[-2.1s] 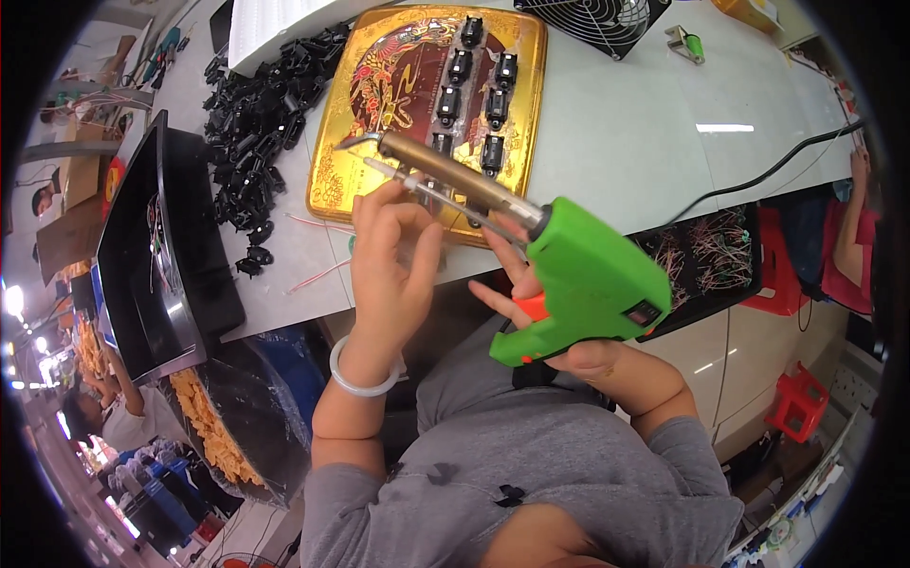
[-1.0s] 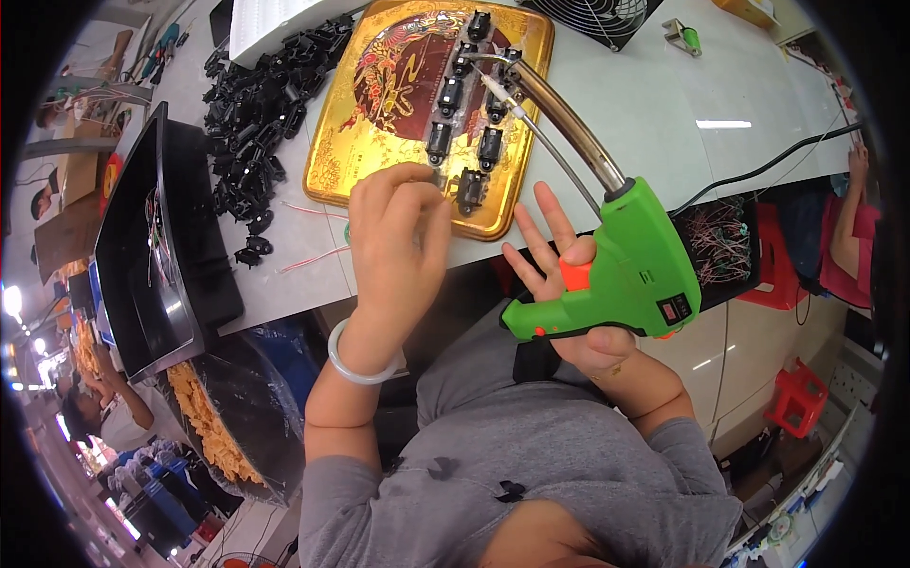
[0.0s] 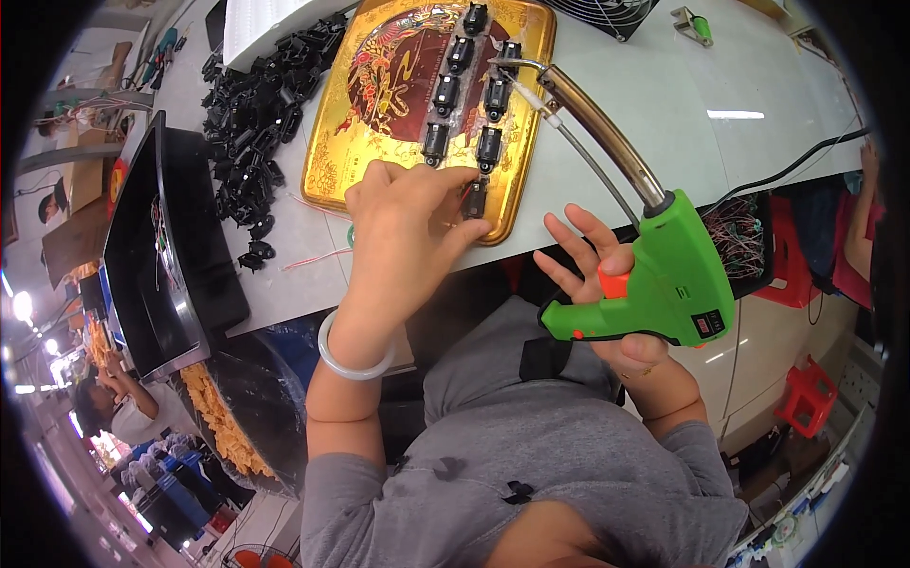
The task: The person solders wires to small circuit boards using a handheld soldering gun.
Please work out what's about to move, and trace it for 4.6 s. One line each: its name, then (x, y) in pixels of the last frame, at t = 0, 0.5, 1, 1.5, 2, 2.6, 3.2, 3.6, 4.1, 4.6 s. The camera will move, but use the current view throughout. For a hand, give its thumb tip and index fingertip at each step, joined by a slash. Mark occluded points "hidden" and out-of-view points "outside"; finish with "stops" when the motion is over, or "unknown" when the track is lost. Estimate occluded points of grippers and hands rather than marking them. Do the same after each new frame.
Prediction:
green soldering gun: (675, 260) (681, 258) (691, 269) (694, 278) (693, 272) (694, 259) (687, 268) (691, 263) (681, 269) (679, 266)
small black plastic housing: (475, 199) (476, 194) (472, 196) (474, 197) (473, 196) (474, 195) (457, 196) (465, 197) (464, 197) (455, 199)
green circuit board with wires and speaker: (351, 239) (350, 239) (349, 240) (348, 240) hidden hidden hidden hidden (427, 247) (421, 247)
left hand: (475, 230)/(469, 176) (466, 222)/(462, 181) (459, 229)/(449, 196) (447, 220)/(446, 215) (441, 224)/(443, 220) (459, 230)/(451, 225) (448, 232)/(445, 234) (458, 231)/(450, 229) (446, 233)/(440, 231) (440, 232)/(432, 235)

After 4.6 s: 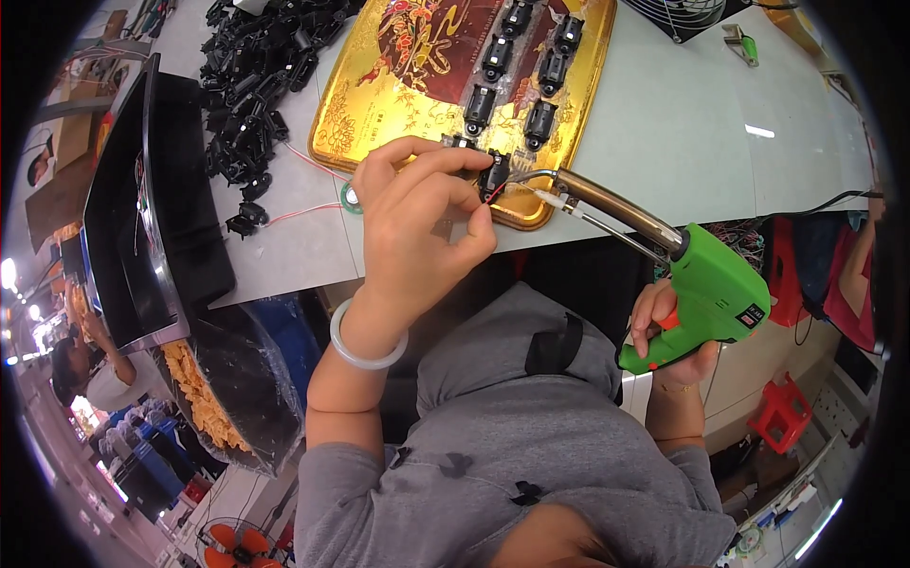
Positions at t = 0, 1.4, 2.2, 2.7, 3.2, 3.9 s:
green soldering gun: (714, 280) (731, 276) (710, 283) (701, 284) (699, 282) (694, 287)
green circuit board with wires and speaker: (449, 224) (472, 225) (460, 226) (452, 225) stops
left hand: (471, 209)/(465, 213) (483, 200)/(482, 201) (474, 208)/(472, 213) stops
right hand: (728, 349)/(655, 315) (742, 357)/(667, 298) (716, 356)/(652, 315) (711, 355)/(649, 323) (707, 349)/(651, 325) (693, 350)/(645, 331)

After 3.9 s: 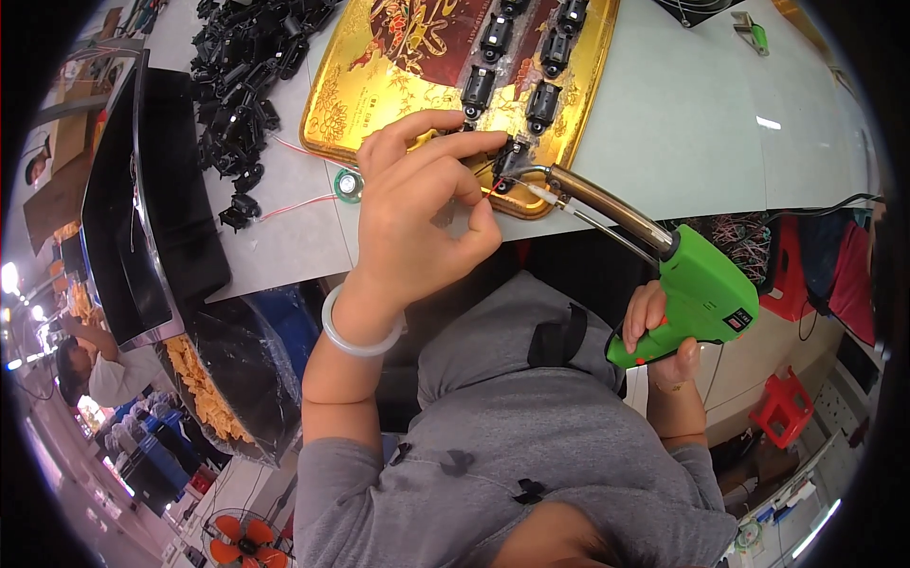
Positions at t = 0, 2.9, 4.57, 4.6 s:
green soldering gun: (701, 281) (723, 279) (698, 92) (699, 90)
small black plastic housing: (509, 163) (509, 165) (468, 182) (456, 183)
green circuit board with wires and speaker: (446, 214) (444, 217) (404, 239) (397, 243)
left hand: (469, 201)/(463, 206) (469, 199)/(462, 204) (418, 236)/(404, 224) (418, 236)/(400, 228)
right hand: (699, 348)/(650, 325) (725, 356)/(659, 275) (718, 169)/(623, 88) (720, 170)/(629, 88)

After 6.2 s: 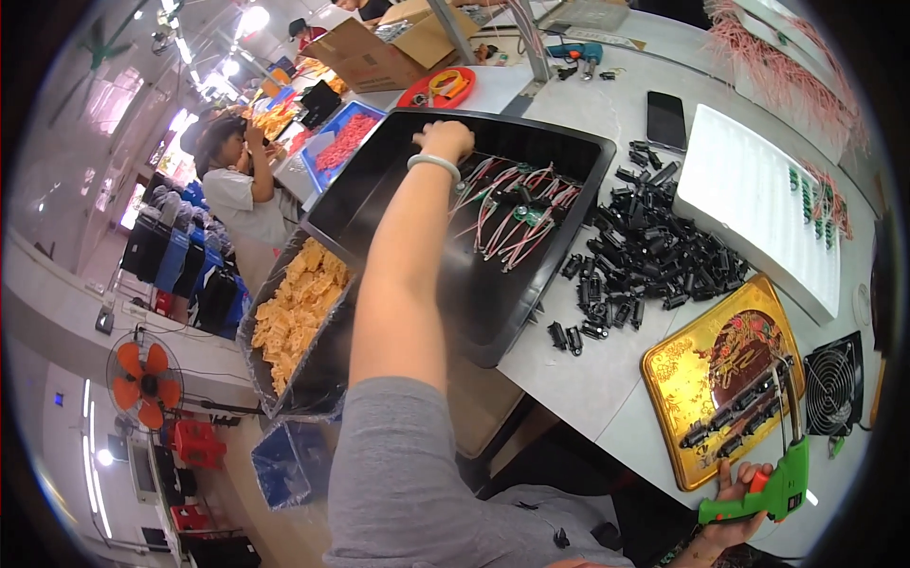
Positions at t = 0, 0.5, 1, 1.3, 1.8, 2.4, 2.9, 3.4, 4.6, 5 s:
green soldering gun: (785, 483) (788, 488) (794, 504) (793, 505) (790, 502) (785, 511) stops
green circuit board with wires and speaker: hidden hidden hidden hidden hidden hidden hidden hidden (789, 181) (800, 141)
left hand: (471, 137)/(452, 133) (661, 513)/(687, 489) (687, 475)/(736, 402) (657, 479)/(716, 413) (709, 415)/(741, 358) (797, 208)/(794, 197) (802, 141)/(795, 137) (810, 220)/(809, 213) (802, 210)/(798, 202) (795, 137)/(791, 140)
right hand: (765, 512)/(764, 464) (763, 518)/(771, 465) (771, 536)/(777, 488) (769, 537)/(776, 488) (763, 537)/(770, 488) (759, 546)/(758, 499) (759, 512)/(745, 501) (764, 532)/(768, 499) (751, 549)/(742, 495) (752, 535)/(752, 495)

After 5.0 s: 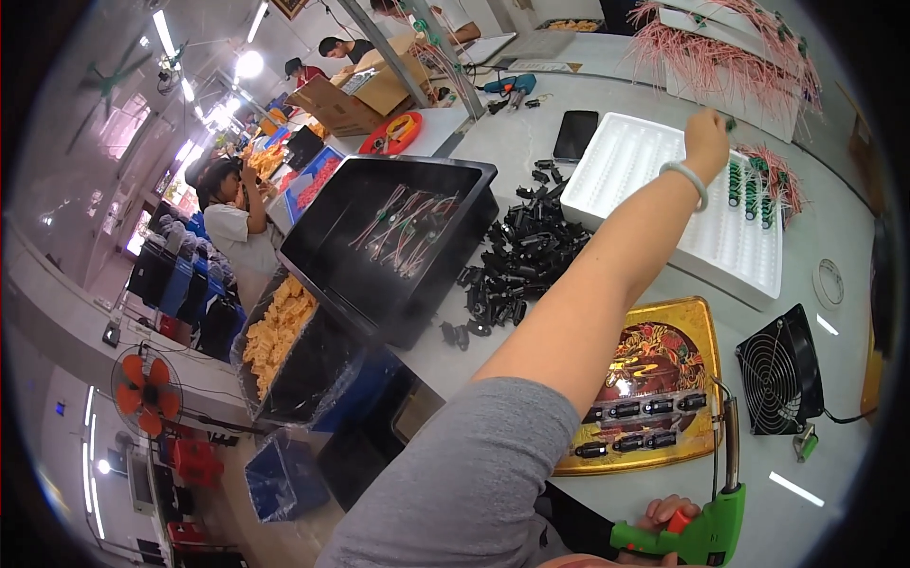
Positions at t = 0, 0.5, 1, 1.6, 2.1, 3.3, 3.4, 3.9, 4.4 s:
green soldering gun: (718, 527) (715, 526) (712, 524) (634, 551) (640, 546) (622, 543) (636, 540) (665, 539) (687, 556)
green circuit board with wires and speaker: (728, 125) (606, 23) (453, 424) (530, 506) (515, 533) (511, 503) (512, 430) (549, 353) (523, 404)
left hand: (721, 123)/(718, 127) outside (438, 406)/(434, 414) (517, 495)/(517, 500) (509, 537)/(514, 530) (501, 513)/(501, 503) (509, 451)/(511, 442) (553, 372)/(550, 361) (530, 413)/(527, 408)
right hand: (677, 553)/(676, 506) (674, 552)/(691, 498) (669, 556)/(690, 494) (551, 555)/(614, 512) (549, 543)/(605, 512) (551, 530)/(606, 506) (565, 535)/(619, 502) (601, 543)/(658, 498) (626, 561)/(676, 518)

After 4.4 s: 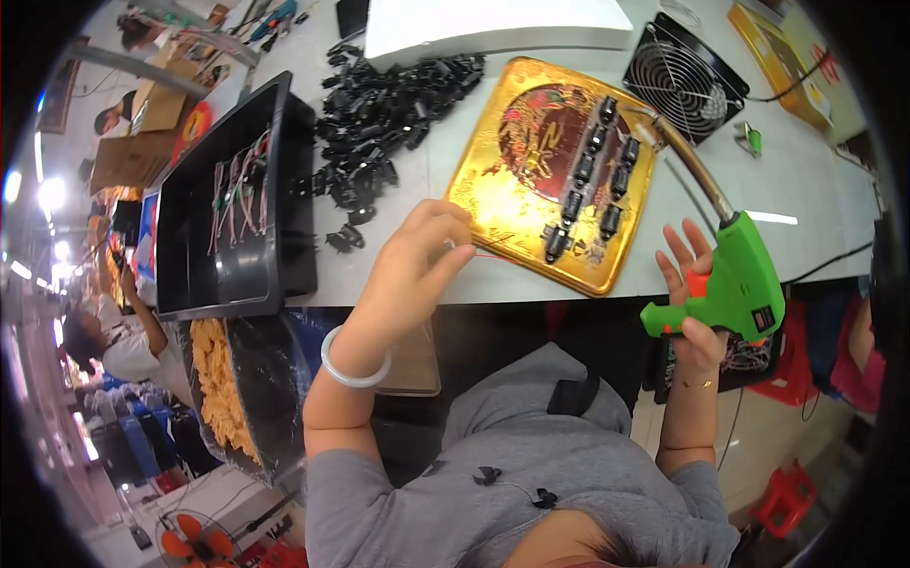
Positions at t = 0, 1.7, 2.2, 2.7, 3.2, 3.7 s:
green soldering gun: (741, 277) (686, 332) (679, 343) (699, 330) (697, 326) (690, 324)
green circuit board with wires and speaker: (455, 247) (502, 274) (501, 273) (500, 273) (500, 271) hidden
left hand: (469, 250)/(463, 248) (528, 263)/(516, 267) stops
right hand: (690, 321)/(697, 252) (665, 372)/(647, 363) (648, 378)/(635, 364) (700, 388)/(649, 336) (702, 376)/(653, 359) (697, 373)/(649, 361)

